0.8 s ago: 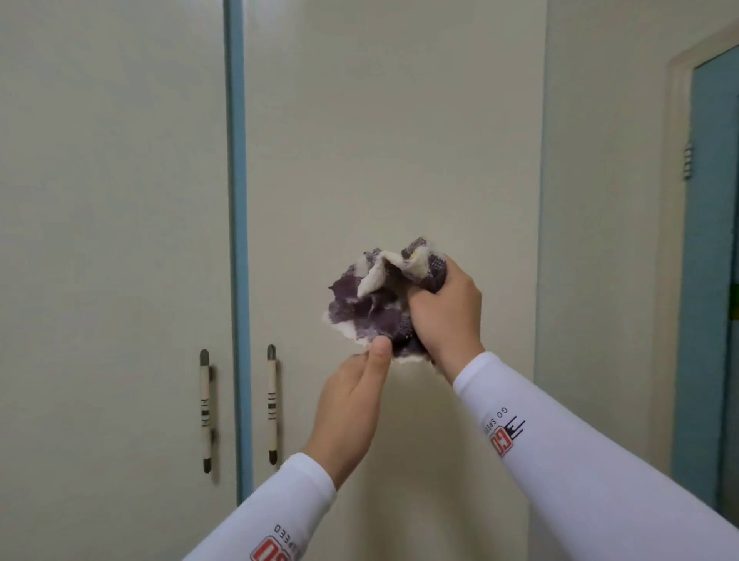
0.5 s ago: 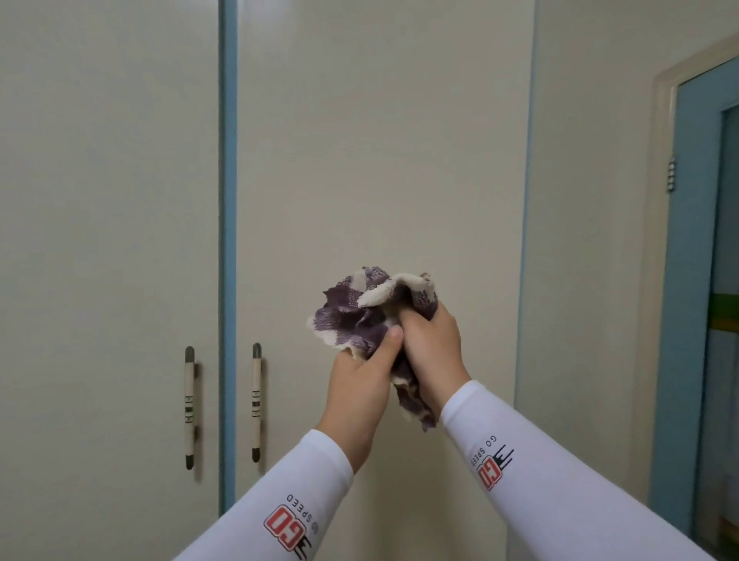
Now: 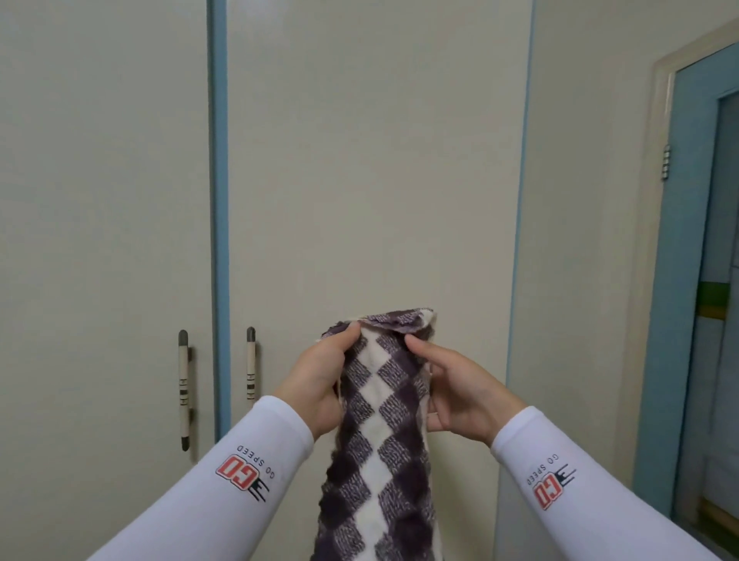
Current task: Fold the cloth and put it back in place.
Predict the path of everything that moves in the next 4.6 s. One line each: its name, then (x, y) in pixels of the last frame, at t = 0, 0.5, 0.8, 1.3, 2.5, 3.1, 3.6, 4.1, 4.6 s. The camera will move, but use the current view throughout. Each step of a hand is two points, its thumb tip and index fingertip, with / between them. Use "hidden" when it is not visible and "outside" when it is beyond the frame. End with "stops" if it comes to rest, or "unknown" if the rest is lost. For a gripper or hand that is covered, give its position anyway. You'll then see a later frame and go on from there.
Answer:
purple and white diamond-patterned cloth: (379, 445) (381, 447) (359, 457) (345, 474) outside outside outside outside outside
left hand: (366, 325)/(388, 340) (351, 420)/(356, 407) (328, 397)/(322, 395) (323, 414)/(302, 397) outside outside outside outside outside
right hand: (394, 348)/(381, 366) (401, 375)/(398, 341) (409, 403)/(403, 359) (408, 410)/(398, 372) outside outside outside outside outside

